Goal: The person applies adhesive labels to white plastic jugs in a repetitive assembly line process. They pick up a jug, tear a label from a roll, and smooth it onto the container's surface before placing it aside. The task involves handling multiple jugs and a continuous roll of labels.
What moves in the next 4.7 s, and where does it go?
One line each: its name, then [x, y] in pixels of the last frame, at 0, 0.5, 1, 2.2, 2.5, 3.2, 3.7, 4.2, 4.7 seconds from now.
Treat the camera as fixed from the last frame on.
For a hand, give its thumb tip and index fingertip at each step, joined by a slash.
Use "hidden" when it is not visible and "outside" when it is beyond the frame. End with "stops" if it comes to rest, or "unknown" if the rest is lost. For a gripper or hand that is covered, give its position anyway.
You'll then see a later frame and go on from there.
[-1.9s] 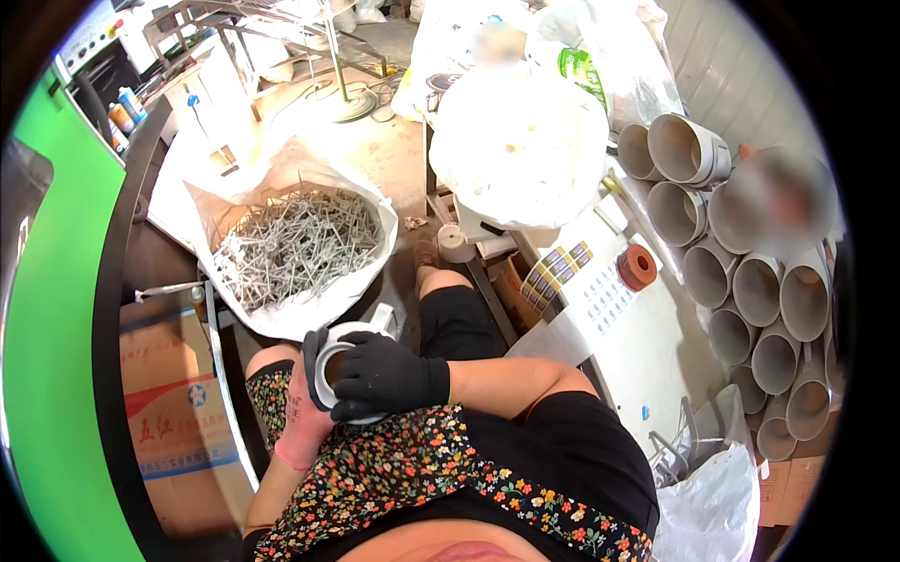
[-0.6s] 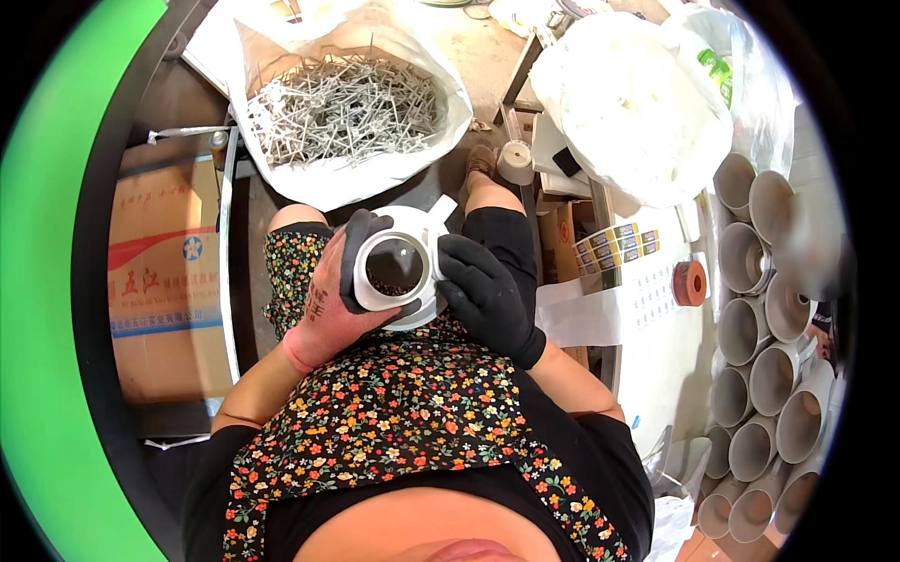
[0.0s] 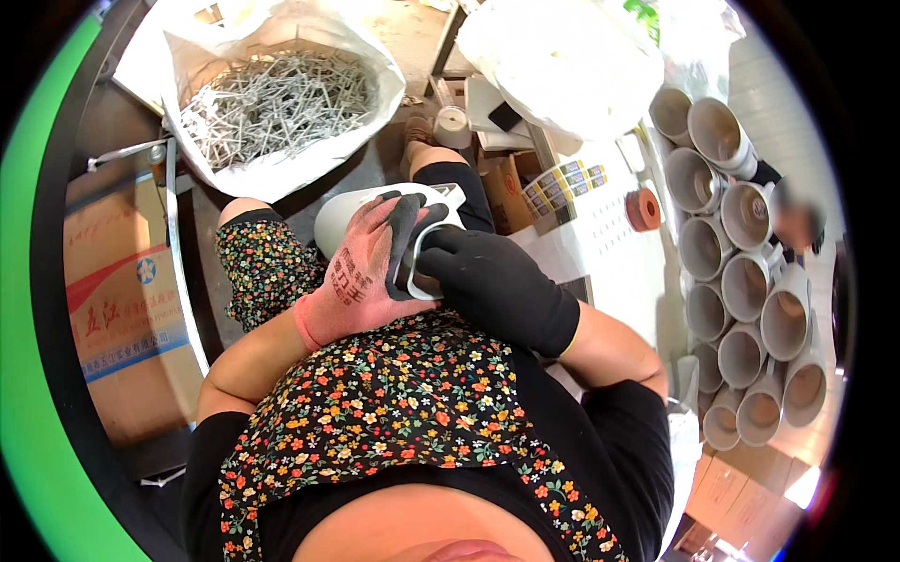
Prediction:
white plastic jug: [382, 232] [422, 232] [404, 236] [326, 172] [355, 168] [364, 148] [394, 160] [375, 165] [353, 159]
small white label: hidden hidden hidden [562, 200] [454, 84] hidden hidden hidden hidden
left hand: [431, 301]/[436, 214] [452, 330]/[489, 254] [343, 120]/[342, 103] [210, 46]/[241, 29] [256, 11]/outside [194, 39]/[207, 14] [412, 37]/[426, 0] [333, 38]/[351, 32] [305, 39]/[310, 18]
right hand: [446, 292]/[429, 277] [468, 320]/[464, 308] [477, 320]/[467, 312] [569, 207]/[576, 192] [477, 83]/[465, 5] [452, 142]/[448, 86] [416, 168]/[401, 148] [589, 173]/[596, 168] [582, 186]/[584, 182]

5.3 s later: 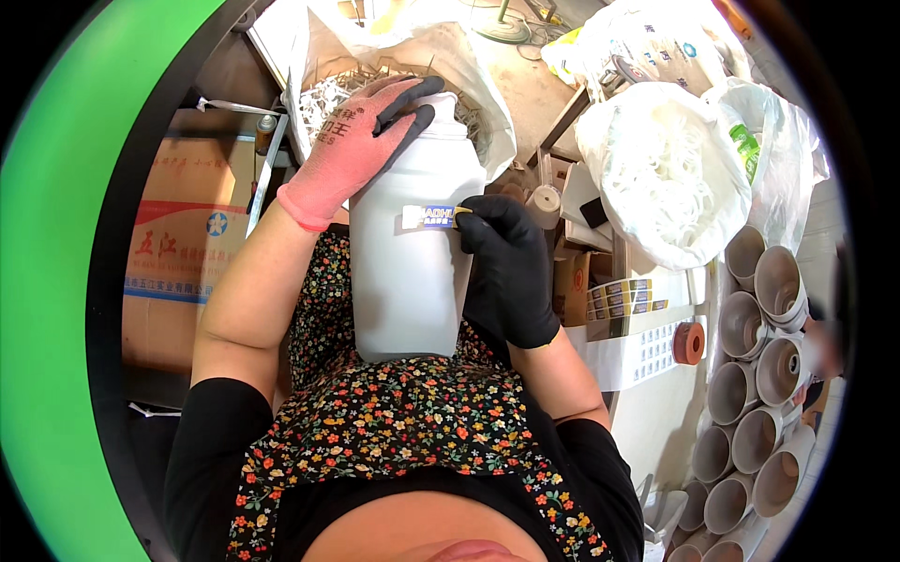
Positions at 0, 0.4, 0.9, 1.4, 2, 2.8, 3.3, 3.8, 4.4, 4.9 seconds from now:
white plastic jug: [413, 239] [454, 248] [711, 369] [595, 287] [607, 309] [564, 407] [514, 500] [466, 374] [423, 365] [568, 340]
gray U-shaped handle: hidden hidden hidden [651, 502] [691, 417] [686, 190] [446, 352] [482, 201] [445, 150] [586, 243]
left hand: [411, 119]/[419, 81] [410, 204]/[454, 113] [235, 94]/[308, 28] [440, 148]/[439, 67] [412, 196]/[425, 101] [355, 399]/[347, 276] [370, 401]/[365, 305] [425, 265]/[441, 235] [386, 227]/[403, 214] [393, 274]/[409, 261]
right hand: [466, 223]/[466, 211] [470, 226]/[477, 217] [552, 260]/[567, 218] [623, 356]/[641, 344] [639, 441]/[643, 435] [615, 201]/[584, 186] [492, 282]/[503, 221] [573, 242]/[544, 224] [590, 292]/[573, 254] [622, 318]/[598, 291]

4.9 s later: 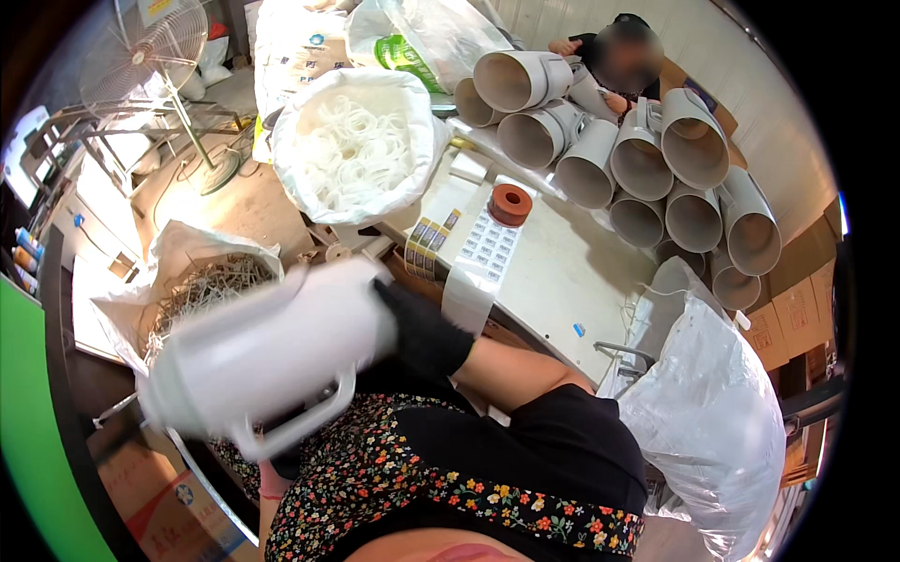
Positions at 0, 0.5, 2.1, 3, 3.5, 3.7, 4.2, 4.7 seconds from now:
white plastic jug: [270, 354] [603, 86] hidden [563, 124] stops
white plastic jug: hidden hidden [172, 495] [299, 359] [333, 380] [321, 378] [225, 347] [169, 321]
left hand: [274, 415]/[276, 397] [277, 389]/[281, 373] [188, 525]/[177, 516] [233, 410]/[245, 393] [291, 415]/[304, 401] [275, 408]/[289, 393] [179, 378]/[191, 360] [154, 348]/[152, 342]
right hand: [386, 276]/[363, 282] [609, 96]/[597, 86] [312, 363]/[313, 371] [387, 277]/[373, 264] [340, 360]/[345, 348] [331, 351]/[323, 334] [239, 358]/[225, 336] [204, 336]/[199, 320]

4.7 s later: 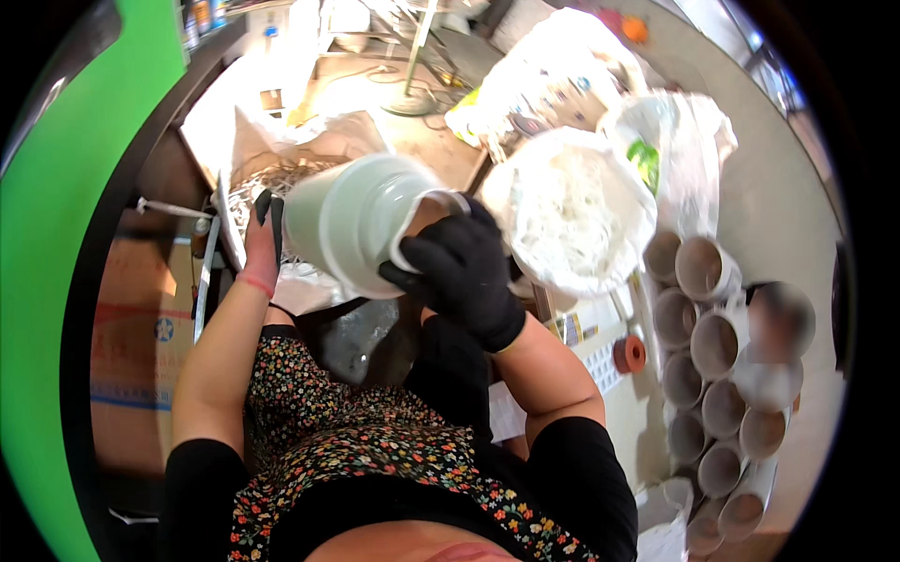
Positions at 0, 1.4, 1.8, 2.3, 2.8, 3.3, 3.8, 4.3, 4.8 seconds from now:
white plastic jug: [368, 222] [394, 362] [378, 356] [390, 362] [392, 367] [354, 328] [334, 300] [339, 310] [343, 307]
translucent white plastic ring: hidden [426, 353] [412, 373] hidden hidden hidden hidden hidden hidden
strip of white labels: [598, 370] [598, 370] [598, 370] [598, 370] [598, 370] [598, 370] [621, 393] [588, 396] [588, 392]
left hand: [273, 202]/[272, 192] [396, 396]/[392, 309] [410, 413]/[418, 337] [411, 440]/[444, 387] [345, 301]/[347, 281] [317, 229]/[323, 233] [301, 167]/[315, 173] [305, 184]/[317, 193] [316, 179]/[329, 187]
right hand: [389, 268]/[407, 256] [416, 377]/[425, 352] [418, 403]/[409, 389] [432, 432]/[429, 427] [444, 437]/[440, 431] [573, 405]/[583, 400] [574, 400]/[581, 395] [572, 400]/[584, 391] [567, 403]/[577, 395]

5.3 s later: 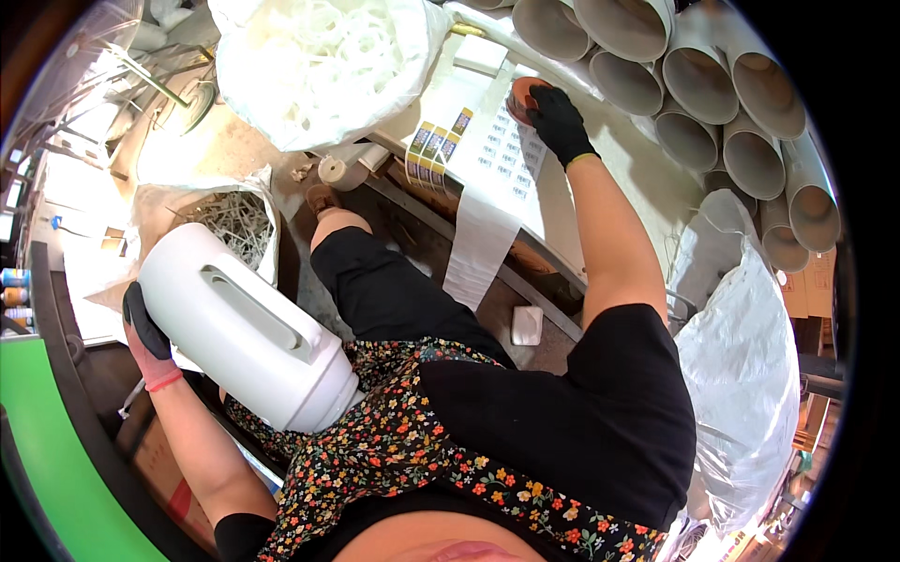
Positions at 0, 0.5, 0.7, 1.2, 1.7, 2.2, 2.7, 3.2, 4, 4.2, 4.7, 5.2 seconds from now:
white plastic jug: [246, 329] [248, 335] [250, 334] [243, 345] [238, 357] [238, 351] [241, 346] [239, 349] [239, 345] [238, 348] [235, 348] [218, 343]
small white label: hidden hidden hidden hidden hidden hidden hidden hidden [523, 191] [529, 206] [206, 248] hidden
reddish-brown roll: [530, 101] [533, 122] stops
strip of white labels: [495, 194] [495, 194] [491, 209] [487, 211] [487, 215] [492, 211] [493, 209] [492, 210] [497, 207] [498, 211] [489, 210] [489, 210]
left hand: [134, 293]/[146, 279] [138, 299]/[154, 291] [138, 297]/[153, 289] [133, 322]/[150, 309] [132, 345]/[145, 332] [130, 336]/[140, 318] [127, 322]/[139, 306] [125, 325]/[139, 307] [122, 326]/[134, 307] [120, 330]/[132, 310] [103, 323]/[105, 301] [89, 340]/[90, 321]
right hand: [533, 113]/[533, 94] [517, 213]/[524, 190] [514, 225]/[522, 204] [510, 217]/[514, 205] [517, 216]/[524, 201] [517, 218]/[522, 207] [524, 222]/[530, 213] [506, 262]/[514, 252] [523, 203]/[522, 187] [528, 211]/[523, 200] [210, 244]/[187, 192] [229, 260]/[226, 226]

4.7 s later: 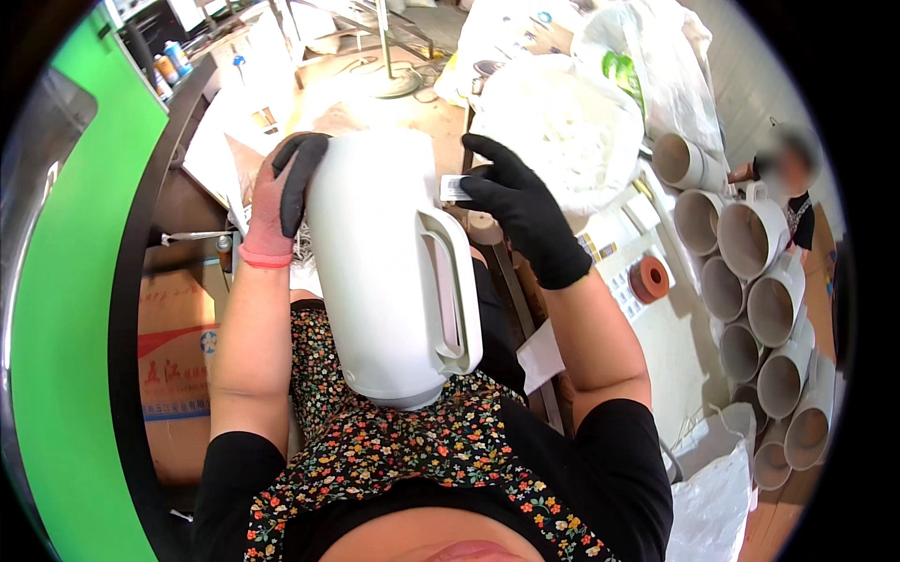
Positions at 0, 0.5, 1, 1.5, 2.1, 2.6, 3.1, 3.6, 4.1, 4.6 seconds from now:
white plastic jug: [387, 267] [359, 255] [411, 274] [423, 270] stops
reddish-brown roll: [648, 280] [648, 280] [648, 280] [648, 280] [648, 280] [666, 266] [664, 275] stops
left hand: [306, 149]/[320, 140] [262, 149]/[275, 140] [372, 141]/[386, 129] [398, 162]/[405, 153] [399, 155]/[406, 147] [392, 158]/[401, 148] [404, 154]/[412, 147] [404, 154]/[413, 145] [398, 156]/[404, 148] [393, 157]/[402, 150]
right hand: [471, 188]/[468, 145] [436, 209]/[440, 188] [446, 242]/[427, 244] [602, 251]/[609, 244] [605, 251]/[608, 245] [645, 275]/[657, 260] [646, 282]/[656, 267] [630, 273]/[637, 261] [603, 250]/[609, 242] [606, 246]/[610, 241]

